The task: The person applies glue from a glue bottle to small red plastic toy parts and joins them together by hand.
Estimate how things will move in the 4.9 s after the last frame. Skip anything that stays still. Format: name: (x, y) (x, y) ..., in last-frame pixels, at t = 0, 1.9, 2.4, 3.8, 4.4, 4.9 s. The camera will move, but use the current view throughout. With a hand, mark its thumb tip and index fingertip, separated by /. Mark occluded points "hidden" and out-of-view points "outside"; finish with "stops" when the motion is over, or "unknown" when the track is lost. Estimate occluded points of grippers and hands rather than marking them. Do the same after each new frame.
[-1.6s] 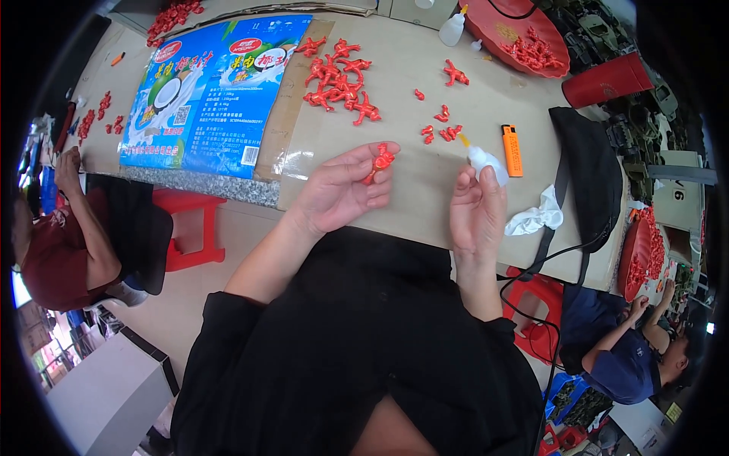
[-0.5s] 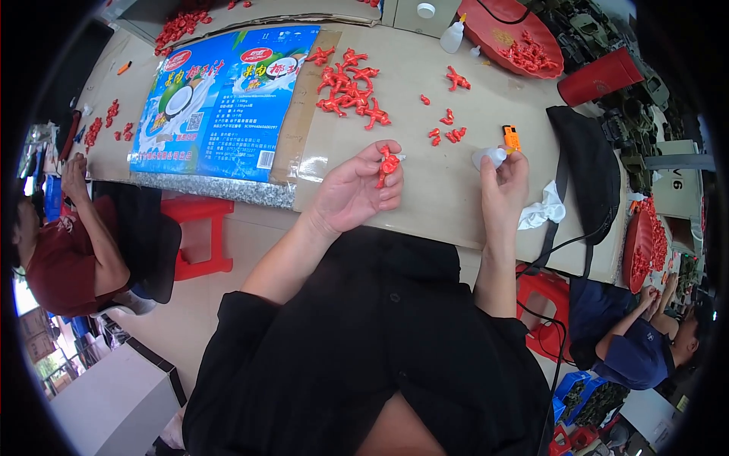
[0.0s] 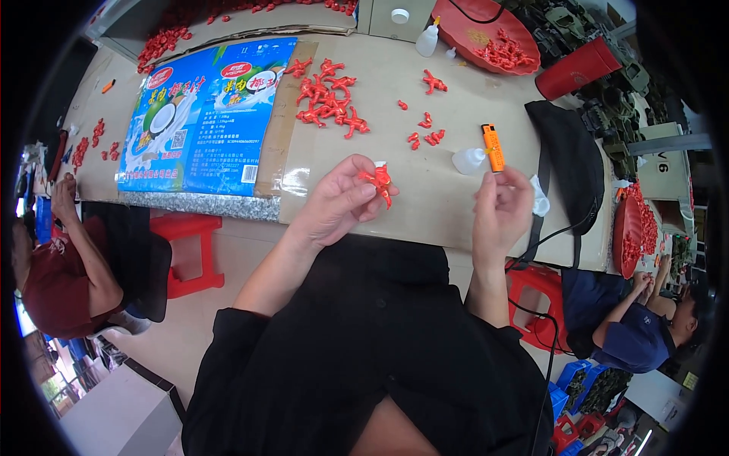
red plastic toy body: (380, 180) (380, 192) (381, 196) (378, 181) (379, 186) (376, 189)
small red plastic toy head: (416, 145) (396, 190) (395, 194) (390, 188) stops
left hand: (374, 189)/(376, 176) (370, 180)/(382, 186) (373, 182)/(387, 188) (381, 187)/(390, 178) (384, 195)/(387, 182) (381, 198)/(385, 184)
right hand: (480, 176)/(499, 166) (407, 191)/(405, 186) (405, 196)/(405, 192) (402, 189)/(399, 188) (399, 195)/(400, 193) (396, 197)/(397, 198)

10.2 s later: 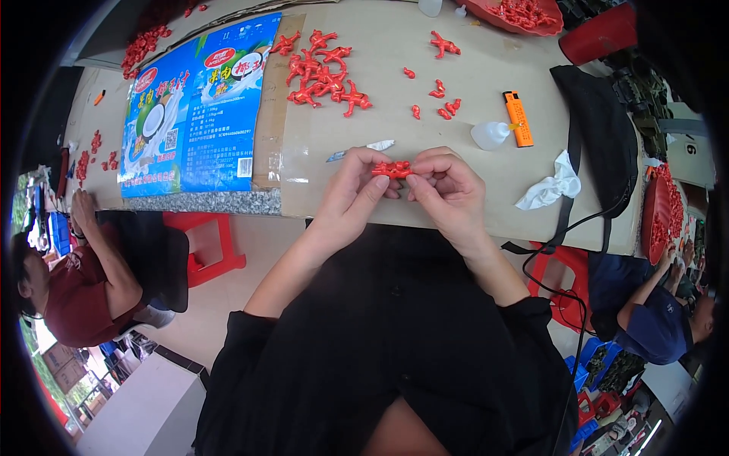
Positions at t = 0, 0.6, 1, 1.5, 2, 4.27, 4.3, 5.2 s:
translucent glue bottle with yellow nozzle: (490, 135) (490, 135) (490, 135) (490, 135) (490, 135) (464, 162) (463, 164) (453, 172)
red plastic toy body: (390, 170) (390, 169) (396, 164) (425, 83) (457, 55) stops
red plastic toy body: (355, 98) (355, 98) (355, 98) hidden hidden (380, 146) stops
small red plastic toy head: (406, 172) (407, 169) (411, 166) (440, 87) (468, 58) stops
left hand: (386, 179)/(388, 166) (375, 167)/(389, 150) (385, 162)/(395, 161) (414, 78)/(412, 80) (395, 47)/(393, 42) (392, 156)/(385, 139) stops
right hand: (415, 182)/(417, 170) (416, 170)/(413, 163) (422, 162)/(417, 160) (497, 165)/(520, 153) (483, 161)/(510, 139) (460, 165)/(470, 147) (457, 168)/(469, 148) (433, 181)/(460, 156)

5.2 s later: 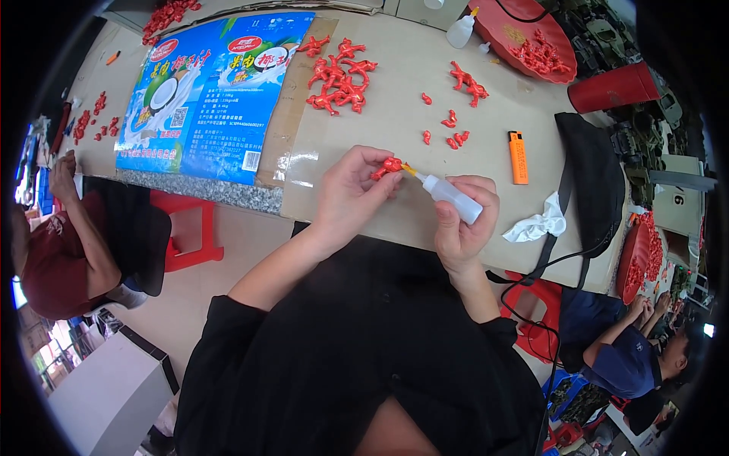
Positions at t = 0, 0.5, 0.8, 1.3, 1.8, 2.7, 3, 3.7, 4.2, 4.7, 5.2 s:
translucent glue bottle with yellow nozzle: (453, 199) (456, 198) (456, 199) (458, 193) (459, 194) (461, 194) (476, 188) (499, 176) stops
red plastic toy body: (391, 165) (390, 164) (390, 164) (390, 162) (391, 163) (390, 164) (391, 163) (397, 169) (384, 173) (384, 176) (398, 180)
small red plastic toy head: (426, 137) (426, 137) (426, 137) (426, 137) (426, 137) (426, 137) (426, 137) (426, 137) (426, 137) (425, 171) (432, 189)
left hand: (398, 176)/(393, 160) (397, 176)/(392, 159) (396, 177)/(391, 159) (395, 175)/(395, 156) (395, 175)/(395, 156) (394, 174)/(393, 157) (395, 174)/(394, 157) (399, 182)/(406, 156) (377, 174)/(380, 163) (369, 167)/(382, 168) (385, 181)/(401, 172)
right hand: (434, 205)/(463, 186) (440, 203)/(465, 187) (445, 201)/(464, 187) (450, 194)/(464, 180) unknown

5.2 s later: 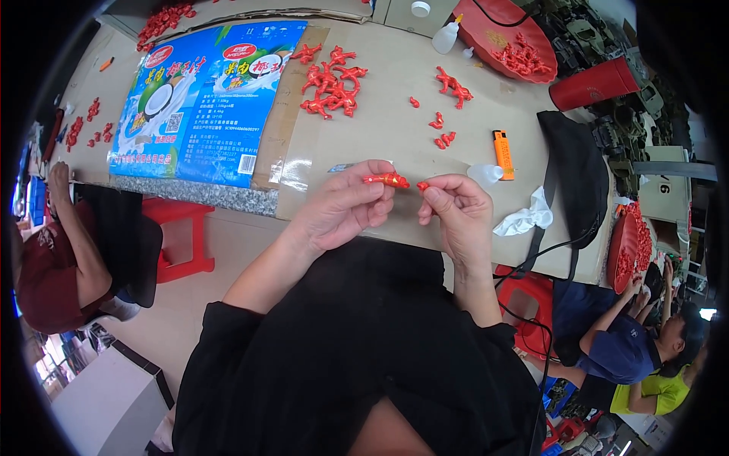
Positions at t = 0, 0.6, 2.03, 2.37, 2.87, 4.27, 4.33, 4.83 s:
red plastic toy body: (390, 179) (390, 185) (389, 188) (389, 194) (380, 194) (373, 183) stops
small red plastic toy head: (423, 186) (405, 195) (401, 194) (401, 200) (402, 193) (395, 190) stops
left hand: (378, 181)/(392, 172) (385, 186)/(395, 180) (390, 194)/(398, 185) (393, 203)/(399, 191) (386, 201)/(391, 190) (378, 193)/(382, 180) stops
right hand: (431, 194)/(427, 182) (412, 203)/(414, 195) (410, 204)/(410, 194) (411, 207)/(411, 198) (404, 206)/(406, 200) (398, 200)/(398, 197) stops

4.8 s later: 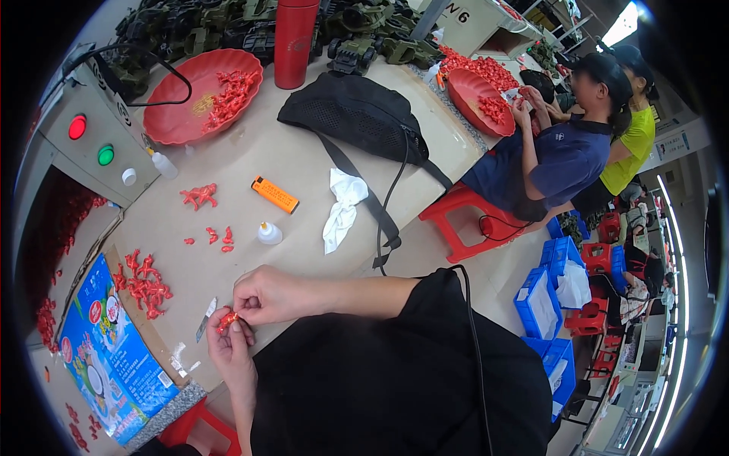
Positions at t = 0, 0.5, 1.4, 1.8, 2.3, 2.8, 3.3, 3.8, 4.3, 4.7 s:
red plastic toy body: (227, 320) (237, 311) (239, 314) (238, 311) (243, 315) (246, 313) (247, 314) (233, 324) (235, 318) (245, 309)
small red plastic toy head: (233, 316) (246, 306) (246, 311) (246, 307) (247, 308) (252, 311) (254, 307) (241, 318) (245, 314) (254, 302)
left hand: (235, 322)/(229, 310) (246, 314)/(239, 301) (251, 318)/(242, 304) (249, 316)/(240, 303) (252, 318)/(242, 308) (252, 323)/(245, 317) (253, 323)/(244, 314) (240, 324)/(235, 318) (241, 321)/(237, 312) (251, 317)/(247, 304)
right hand: (244, 317)/(246, 313) (254, 304)/(253, 304) (256, 309)/(253, 309) (255, 305)/(252, 305) (258, 309)/(252, 308) (262, 313)/(253, 305) (262, 313)/(254, 306) (250, 319)/(250, 315) (251, 315)/(252, 311) (262, 304)/(259, 298)

